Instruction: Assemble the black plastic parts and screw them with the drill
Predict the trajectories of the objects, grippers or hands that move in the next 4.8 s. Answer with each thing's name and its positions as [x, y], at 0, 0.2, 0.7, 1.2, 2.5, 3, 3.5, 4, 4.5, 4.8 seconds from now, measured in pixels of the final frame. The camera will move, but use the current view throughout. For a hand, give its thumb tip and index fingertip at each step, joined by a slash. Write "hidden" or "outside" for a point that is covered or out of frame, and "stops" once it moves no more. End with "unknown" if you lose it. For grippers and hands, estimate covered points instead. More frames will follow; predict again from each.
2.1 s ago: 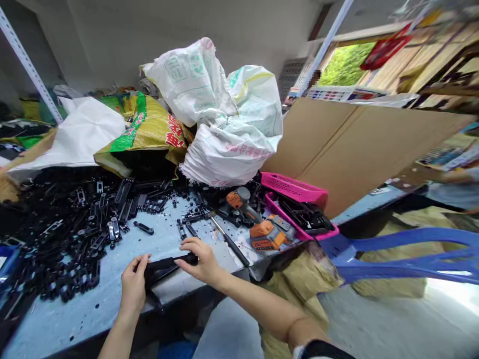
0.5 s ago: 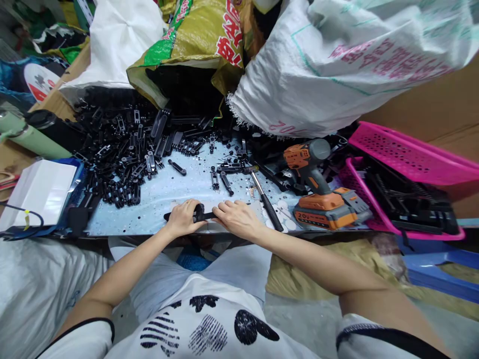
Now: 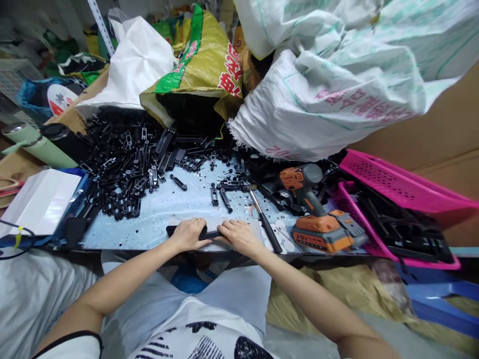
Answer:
black plastic hinged arm: [186, 231] [188, 230] [197, 223] [197, 223] [197, 223] [195, 224] [194, 225] [195, 225] [182, 229] [183, 228]
long black plastic bar: [216, 234] [217, 230] [224, 232] stops
left hand: [210, 242]/[203, 229] [212, 236]/[205, 225] [202, 173]/[210, 169] [197, 178]/[198, 178] [182, 213]/[186, 212] [178, 219]/[185, 217] [177, 220]/[184, 219] [177, 220]/[183, 219] [190, 236]/[185, 240] [188, 234]/[185, 239]
right hand: [216, 237]/[222, 231] [217, 234]/[222, 229] [224, 236]/[228, 230] [229, 162]/[228, 163] [203, 157]/[203, 154] [227, 174]/[224, 171] [215, 212]/[216, 215] [217, 222]/[219, 225] [181, 230]/[172, 217] [181, 228]/[176, 219]

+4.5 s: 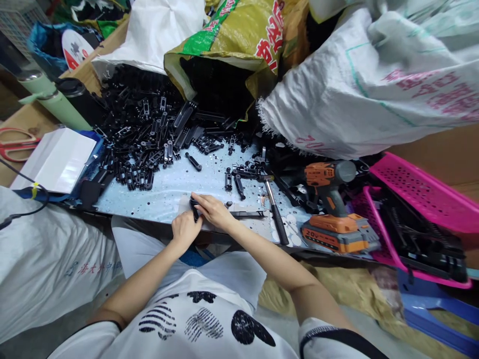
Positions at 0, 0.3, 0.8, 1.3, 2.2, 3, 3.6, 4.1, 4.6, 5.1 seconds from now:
black plastic hinged arm: [196, 207] [196, 207] [210, 207] [209, 207] [221, 271] hidden hidden hidden hidden hidden
long black plastic bar: [241, 214] [241, 214] [235, 213] [234, 211] [246, 286] hidden hidden hidden hidden hidden
black plastic channel piece: hidden hidden hidden hidden hidden hidden [216, 204] [212, 208] [210, 205] [206, 211]
short black plastic link: [193, 162] [193, 162] [193, 162] [193, 162] [193, 162] [191, 184] [189, 201] [192, 201] [198, 201] [192, 208]
left hand: [201, 215]/[196, 219] [200, 214]/[196, 218] [225, 220]/[225, 204] [225, 220]/[222, 204] unknown
right hand: [195, 208]/[188, 194] [195, 207]/[190, 197] [228, 217]/[228, 202] [230, 218]/[226, 205] [239, 248]/[216, 224] [214, 133]/[213, 130] [218, 207]/[220, 194] [206, 196]/[201, 184] [206, 203]/[203, 186] [232, 179]/[230, 170]

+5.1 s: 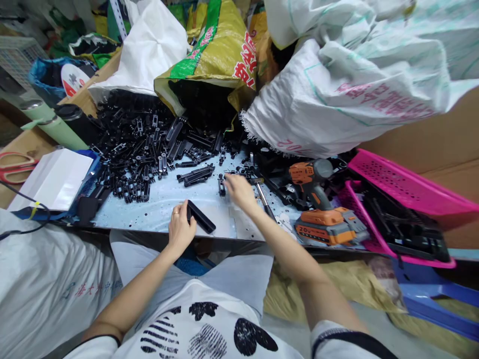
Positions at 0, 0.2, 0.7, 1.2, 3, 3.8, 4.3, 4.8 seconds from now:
black plastic channel piece: [201, 216] [203, 220] [193, 217] [189, 218] [207, 221] [205, 223] [204, 221] [201, 220]
short black plastic link: [188, 214] hidden hidden hidden [197, 229] stops
long black plastic bar: hidden hidden [223, 186] [215, 225] [237, 228] stops
left hand: [192, 214]/[191, 200] [199, 222]/[212, 216] [202, 219]/[205, 209] [213, 231]/[207, 213] [192, 197]/[191, 201] [190, 213]/[184, 212] [188, 212]/[187, 214] [185, 210]/[181, 213]
right hand: [223, 184]/[221, 176] [245, 163]/[238, 162] [229, 190]/[227, 187] [218, 227]/[221, 222] unknown

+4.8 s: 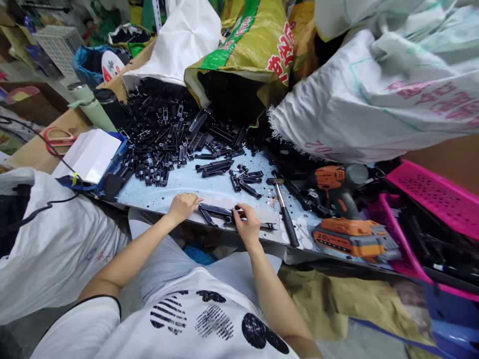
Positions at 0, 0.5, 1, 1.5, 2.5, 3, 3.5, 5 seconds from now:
black plastic channel piece: [216, 210] [220, 210] [218, 211] [218, 210] [217, 223] [211, 215] [230, 251] hidden
long black plastic bar: [253, 224] [253, 224] [246, 222] [246, 220] [236, 228] [231, 223] [245, 269] hidden
left hand: [201, 199]/[196, 201] [207, 207]/[205, 201] [231, 225]/[230, 210] [232, 221]/[228, 209] [214, 206]/[206, 223] [210, 213]/[200, 217] [222, 256]/[238, 225] [209, 206]/[208, 203]
right hand: [235, 210]/[236, 205] [241, 213]/[239, 208] [238, 225]/[235, 211] [241, 224]/[245, 216] [252, 210]/[245, 224] [235, 216]/[245, 221] [239, 214]/[227, 202] [223, 209]/[222, 197]

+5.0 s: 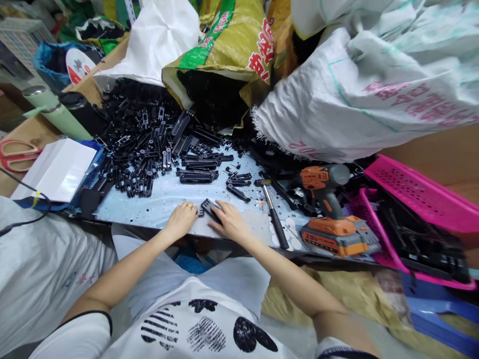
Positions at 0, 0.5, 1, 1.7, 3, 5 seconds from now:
black plastic channel piece: [213, 212] [212, 214] [210, 204] [207, 195] [196, 206] [199, 208]
short black plastic link: [199, 212] [193, 209] [199, 205] [199, 198] [180, 206] hidden
left hand: [197, 214]/[196, 211] [198, 210]/[199, 199] [199, 212]/[203, 199] [200, 203]/[201, 189] [182, 203]/[180, 194] [201, 214]/[207, 209]
right hand: [211, 217]/[210, 204] [207, 204]/[201, 193] [207, 210]/[204, 190] [206, 203]/[204, 181] [205, 193]/[203, 189] [277, 183]/[280, 185]

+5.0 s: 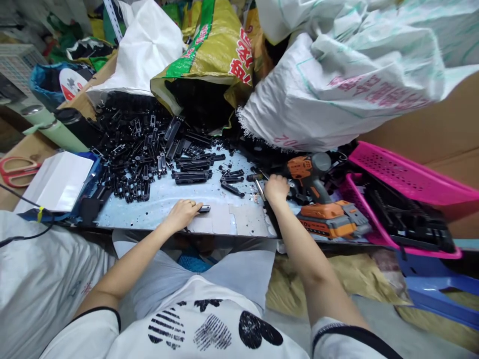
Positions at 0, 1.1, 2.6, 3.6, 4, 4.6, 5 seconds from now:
black plastic channel piece: [196, 208] [189, 215] [204, 214] stops
long black plastic bar: hidden [216, 217] [227, 221] stops
left hand: [198, 214]/[203, 209] [212, 225]/[206, 213] [179, 199]/[179, 198] [188, 217]/[192, 209] [193, 218]/[194, 209] [225, 227]/[221, 209] [218, 231]/[217, 210]
right hand: [267, 179]/[271, 180] [219, 220]/[223, 216] [226, 164]/[225, 162] [228, 210]/[226, 217] [222, 212]/[220, 214] [228, 222]/[219, 213] [230, 221]/[228, 213]

